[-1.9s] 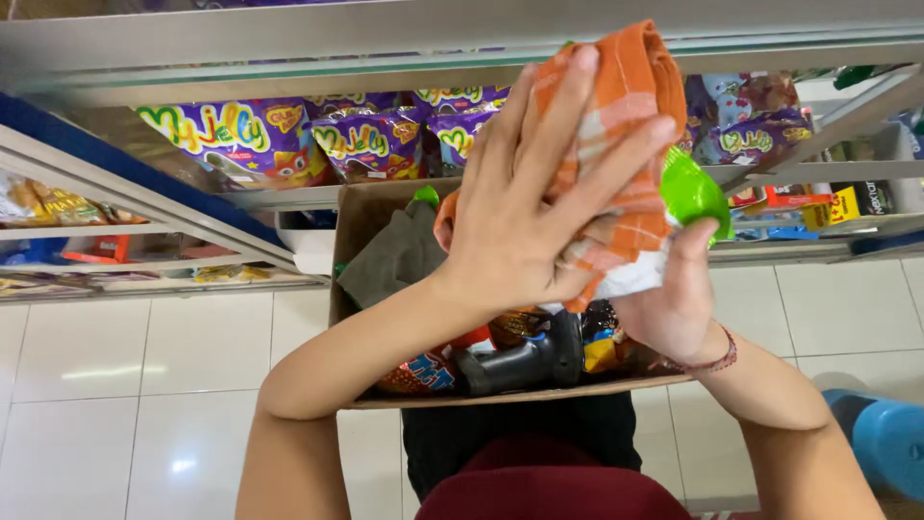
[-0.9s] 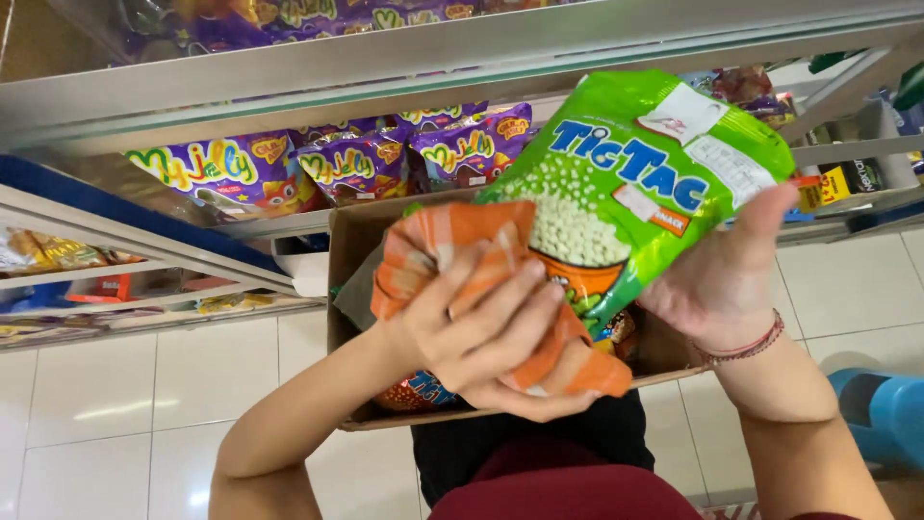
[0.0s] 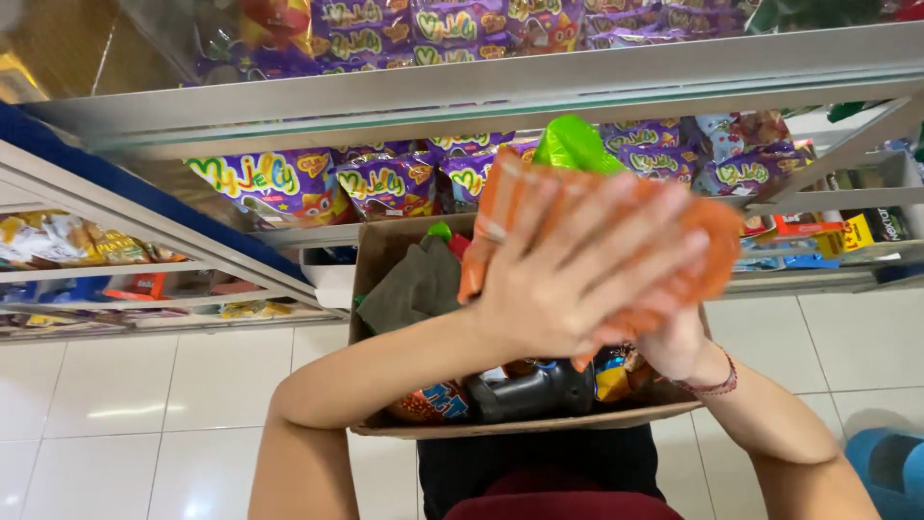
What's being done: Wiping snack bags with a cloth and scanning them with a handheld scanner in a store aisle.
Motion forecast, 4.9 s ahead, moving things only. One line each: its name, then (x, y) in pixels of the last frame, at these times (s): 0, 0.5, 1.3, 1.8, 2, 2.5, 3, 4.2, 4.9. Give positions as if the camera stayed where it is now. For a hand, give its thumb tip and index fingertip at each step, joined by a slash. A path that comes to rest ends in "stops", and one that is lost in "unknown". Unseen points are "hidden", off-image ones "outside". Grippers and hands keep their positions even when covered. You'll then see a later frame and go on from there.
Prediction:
orange plaid cloth: (599, 246) (584, 207) (542, 281) (527, 285) stops
green Tic Tac snack bag: (580, 156) (668, 269) (778, 196) (673, 156) (668, 157) (772, 156) (799, 147) (844, 140) (658, 161)
black handheld barcode scanner: (534, 391) (534, 391) (534, 391) (534, 391) (534, 391) (554, 362) (560, 345) (579, 365) (551, 363)
left hand: (650, 299)/(692, 229) (650, 241)/(665, 151) (590, 336)/(624, 270) (561, 267)/(558, 151) (563, 254)/(569, 162) (539, 398)/(553, 354) (537, 374)/(545, 340) (547, 424)/(571, 335) (625, 309)/(584, 185)
right hand: (692, 279)/(600, 249) (718, 252)/(640, 196) (909, 212)/(832, 141) (685, 222)/(703, 124) (659, 235)/(633, 182) (761, 215)/(737, 169) (781, 204)/(761, 156) (825, 195)/(811, 141) (624, 361)/(680, 219)

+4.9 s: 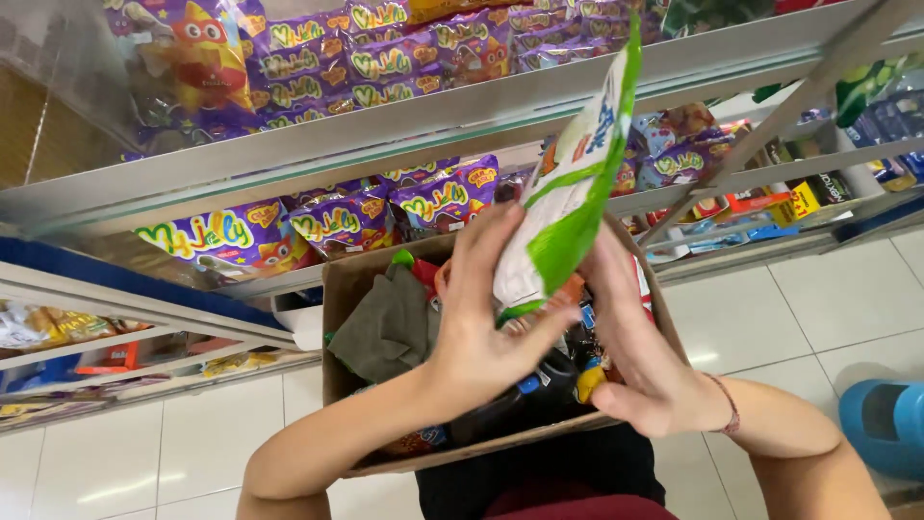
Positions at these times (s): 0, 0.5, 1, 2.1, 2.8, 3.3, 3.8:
green Tic Tac snack bag: (575, 181) (689, 4) hidden outside outside stops
left hand: (577, 323)/(515, 210) (512, 37)/outside outside outside outside outside outside
right hand: (587, 374)/(617, 226) outside unknown

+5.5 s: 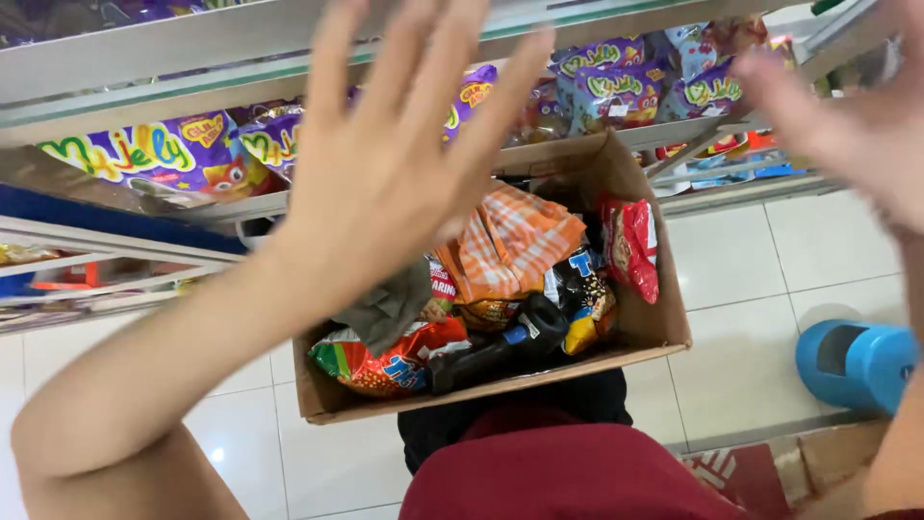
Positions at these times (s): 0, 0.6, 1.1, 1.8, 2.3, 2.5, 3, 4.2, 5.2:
orange plaid cloth: (508, 243) (514, 186) (580, 174) (589, 158) (659, 190) (645, 212) (704, 202) stops
dark brown Tic Tac snack bag: hidden (456, 157) (512, 215) (511, 174) (552, 167) (512, 194) (495, 185) (596, 223) (627, 169)
dark olive cloth: (390, 306) (390, 306) (390, 306) (390, 306) (390, 306) (390, 306) (390, 306) (506, 182) (519, 143)
left hand: (477, 163)/(502, 57) (438, 191)/(432, 162) (512, 206)/(488, 179) (477, 185)/(492, 144) (503, 177)/(446, 123) (465, 156)/(443, 114) (360, 155)/(350, 133) (547, 264)/(549, 165) (549, 232)/(576, 152)

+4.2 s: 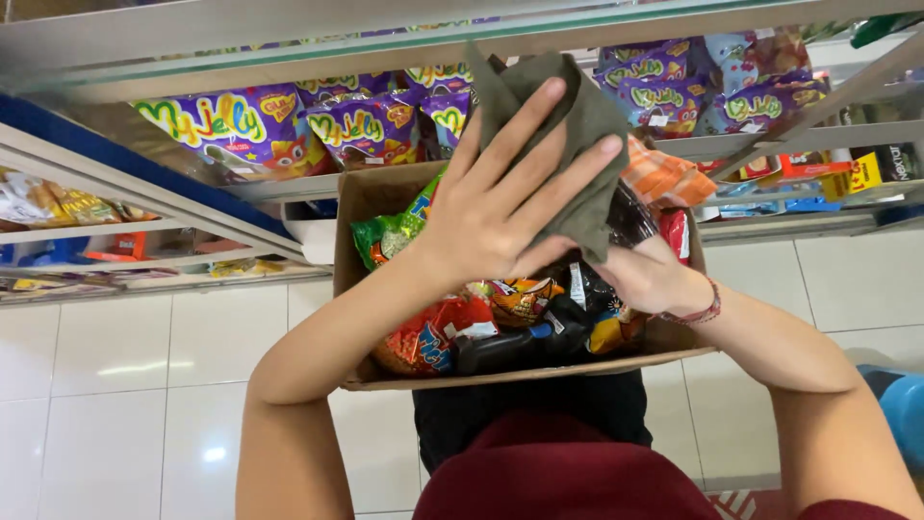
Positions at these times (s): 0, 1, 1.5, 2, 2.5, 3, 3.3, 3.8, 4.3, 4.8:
dark brown Tic Tac snack bag: (624, 217) (660, 161) (673, 145) (536, 134) (724, 107) (673, 131) (579, 126) (613, 156) (639, 132) (653, 187)
dark olive cloth: (556, 152) (571, 122) (578, 115) (627, 171) (538, 198) (547, 185) (583, 188) (580, 117) (560, 282) (604, 177)
left hand: (581, 232)/(596, 138) (584, 211)/(618, 134) (595, 220)/(620, 166) (606, 261)/(669, 197) (532, 208)/(546, 154) (536, 239)/(573, 213) (575, 254)/(612, 199) (591, 190)/(609, 110) (546, 304)/(555, 285) (623, 246)/(668, 182)
right hand: (589, 245)/(559, 208) (767, 97)/(664, 71) (760, 126)/(677, 86) (729, 111)/(634, 81) outside/(860, 8) (780, 139)/(668, 87) (673, 169)/(599, 145) (681, 159)/(580, 136) (806, 73)/(672, 48) (722, 199)/(622, 162)

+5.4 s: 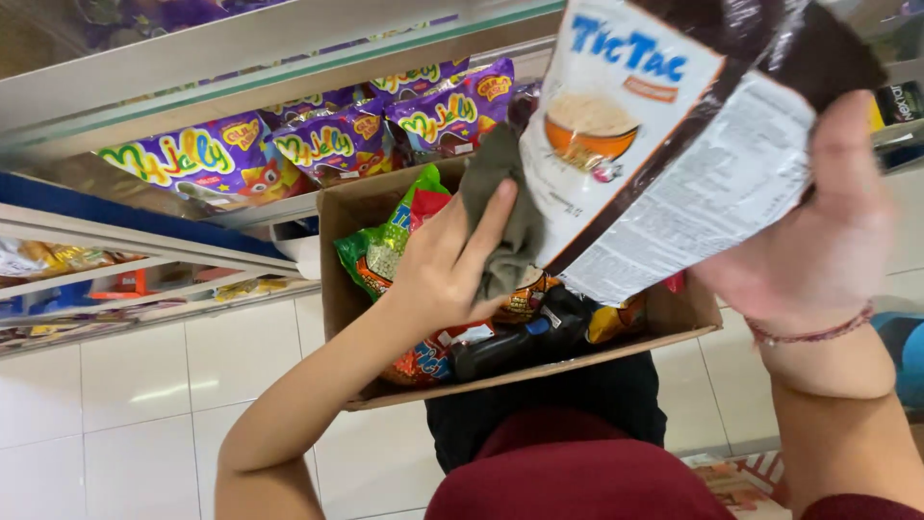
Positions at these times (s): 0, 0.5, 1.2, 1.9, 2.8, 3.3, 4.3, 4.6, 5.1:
orange plaid cloth: (670, 180) (670, 180) (559, 114) (674, 106) (507, 253) (503, 245) (651, 170) (579, 216) (514, 210)
dark brown Tic Tac snack bag: (679, 144) (784, 124) (800, 115) hidden (663, 81) (622, 110) (706, 123) (726, 126) (677, 130)
dark olive cloth: (502, 217) hidden hidden (416, 251) stops
left hand: (515, 256)/(503, 178) (502, 265)/(478, 180) (523, 187)/(490, 83) (640, 201)/(678, 62) (543, 256)/(530, 175) (536, 299)/(569, 295) (637, 220)/(676, 119) (568, 268)/(616, 256) (659, 286)/(623, 134)
right hand: (868, 68)/(694, 31) outside/(865, 24) outside/(879, 55) (783, 148)/(719, 42) (885, 118)/outside (725, 118)/(649, 93) (769, 176)/(699, 103) (890, 120)/(813, 64) (742, 207)/(704, 77)

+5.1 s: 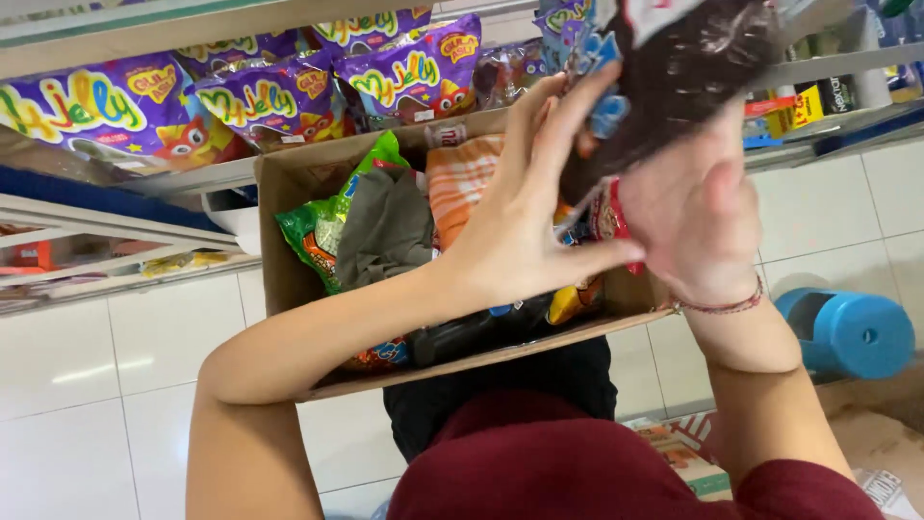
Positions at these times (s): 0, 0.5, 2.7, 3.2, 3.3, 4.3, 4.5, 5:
black handheld barcode scanner: (484, 326) (484, 326) hidden (595, 401) (583, 413) (437, 118) (407, 128) (401, 100)
dark brown Tic Tac snack bag: (664, 94) (573, 120) (830, 97) (825, 99) (827, 104) (776, 136) (767, 137) (779, 110)
left hand: (635, 263)/(608, 95) (499, 124)/(526, 98) unknown
right hand: (730, 177)/(694, 38) (613, 187)/(578, 127) (868, 165)/(810, 95) (861, 172)/(809, 107) (870, 168)/(817, 104) (742, 223)/(681, 164) (749, 223)/(679, 161) (766, 181)/(713, 117)

